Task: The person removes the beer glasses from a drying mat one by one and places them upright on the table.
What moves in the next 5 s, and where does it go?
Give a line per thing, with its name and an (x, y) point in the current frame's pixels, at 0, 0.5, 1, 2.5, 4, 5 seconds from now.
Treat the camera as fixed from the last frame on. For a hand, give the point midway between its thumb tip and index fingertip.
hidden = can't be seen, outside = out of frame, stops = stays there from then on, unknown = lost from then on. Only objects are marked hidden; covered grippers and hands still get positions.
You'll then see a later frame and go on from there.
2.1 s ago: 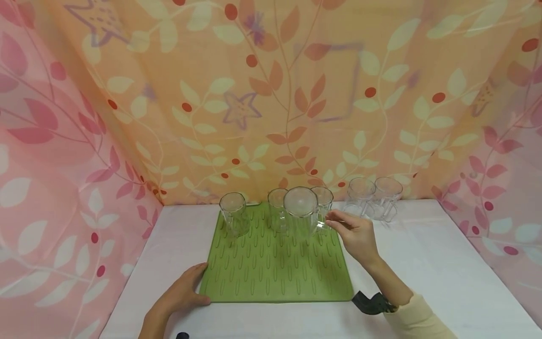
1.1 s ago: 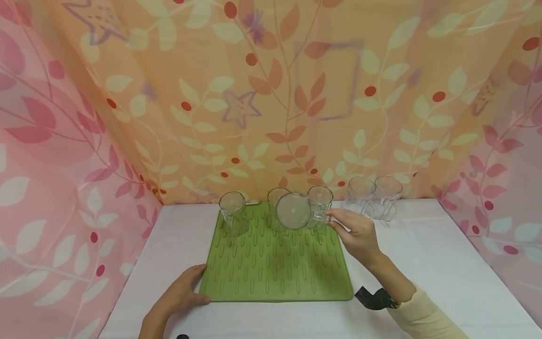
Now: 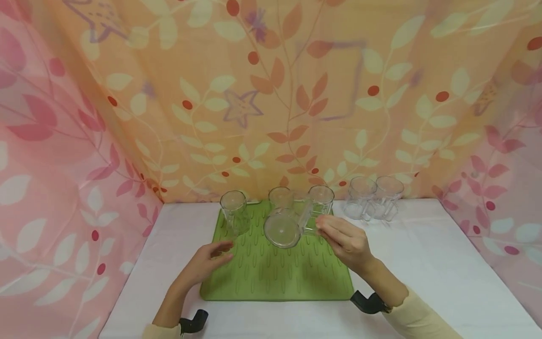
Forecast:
clear glass beer mug: (287, 223) (283, 224) (279, 227) (275, 236) (277, 239) (279, 245)
left hand: (231, 249) (238, 229) (248, 218) (269, 219) (272, 234) (272, 239)
right hand: (316, 232) (310, 234) (307, 239) (301, 246) (302, 249) (313, 231)

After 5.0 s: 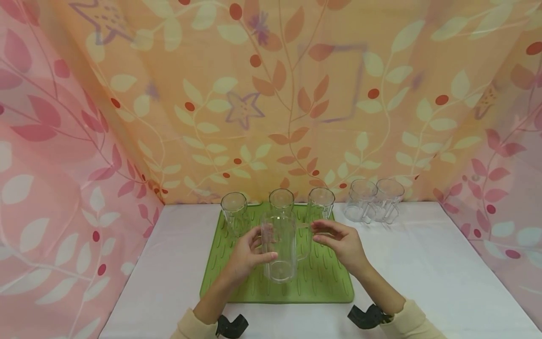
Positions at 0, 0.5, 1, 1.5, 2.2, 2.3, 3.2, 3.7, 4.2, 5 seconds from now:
clear glass beer mug: (279, 247) (282, 246) (284, 247) (282, 247) (281, 248) (282, 248) (309, 218) (335, 196) (361, 185) (394, 173)
left hand: (273, 240) (276, 244) (277, 247) (276, 248) (276, 250) (277, 249) (265, 252) (254, 257) (242, 260) (220, 267)
right hand: (314, 233) (312, 237) (312, 242) (308, 243) (309, 247) (310, 246) (338, 222) (365, 206) (391, 191) (422, 183)

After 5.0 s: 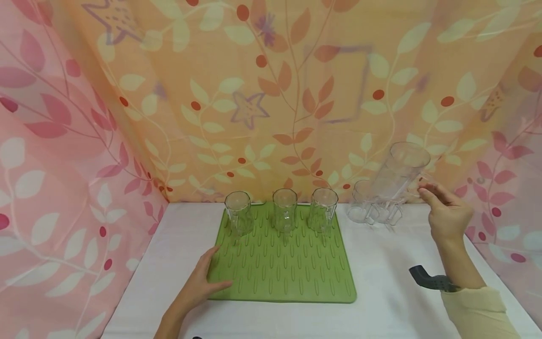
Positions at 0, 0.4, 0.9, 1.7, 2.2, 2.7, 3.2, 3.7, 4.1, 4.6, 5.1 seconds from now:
clear glass beer mug: (398, 174) (413, 173) (430, 173) (441, 181) (439, 190) (426, 201) (420, 206) (417, 205) stops
left hand: (223, 265) (218, 274) (214, 280) (214, 283) unknown
right hand: (426, 184) (439, 186) (452, 185) (465, 196) (459, 204) (447, 213) (437, 216) (434, 220) (432, 219) (435, 220) (443, 220)

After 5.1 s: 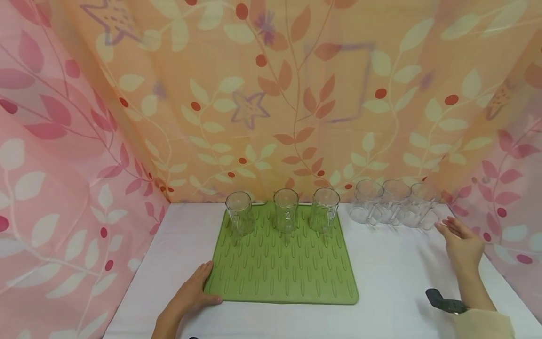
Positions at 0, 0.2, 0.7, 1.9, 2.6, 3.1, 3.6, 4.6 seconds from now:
right hand: (446, 220) (437, 219) (399, 220) (336, 226) (326, 225) (330, 224) (343, 222) (349, 224)

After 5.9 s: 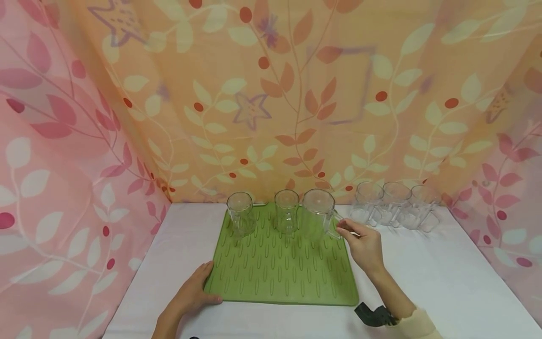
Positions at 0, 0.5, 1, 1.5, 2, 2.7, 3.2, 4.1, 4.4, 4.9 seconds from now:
clear glass beer mug: (316, 217) (311, 220) (310, 221) (309, 220) (310, 217) (308, 213) (304, 214) (300, 221) (298, 224) (296, 226)
right hand: (339, 228) (334, 230) (334, 231) (333, 230) (333, 229) (332, 229) (330, 229) (327, 235) (326, 238) (322, 242)

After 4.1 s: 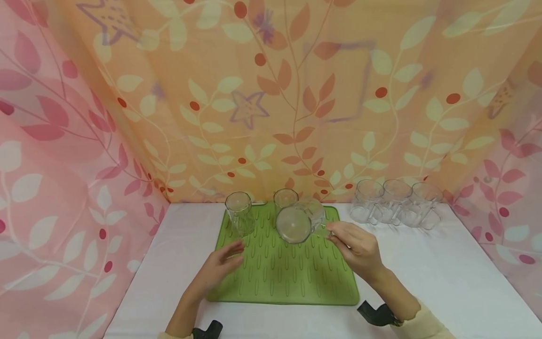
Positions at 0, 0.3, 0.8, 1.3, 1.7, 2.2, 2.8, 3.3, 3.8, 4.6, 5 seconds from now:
clear glass beer mug: (299, 221) (297, 225) (295, 227) (289, 232) (284, 233) (283, 234) (285, 234) (284, 235) (286, 237) (283, 242) (283, 244)
left hand: (241, 249) (251, 241) (261, 224) (270, 217) (279, 213) (283, 213) (285, 211) (285, 212) (286, 222) (281, 227) (278, 228)
right hand: (327, 235) (325, 239) (321, 243) (314, 248) (308, 248) (309, 248) (310, 249) (309, 252) (308, 254) (323, 234) (323, 230)

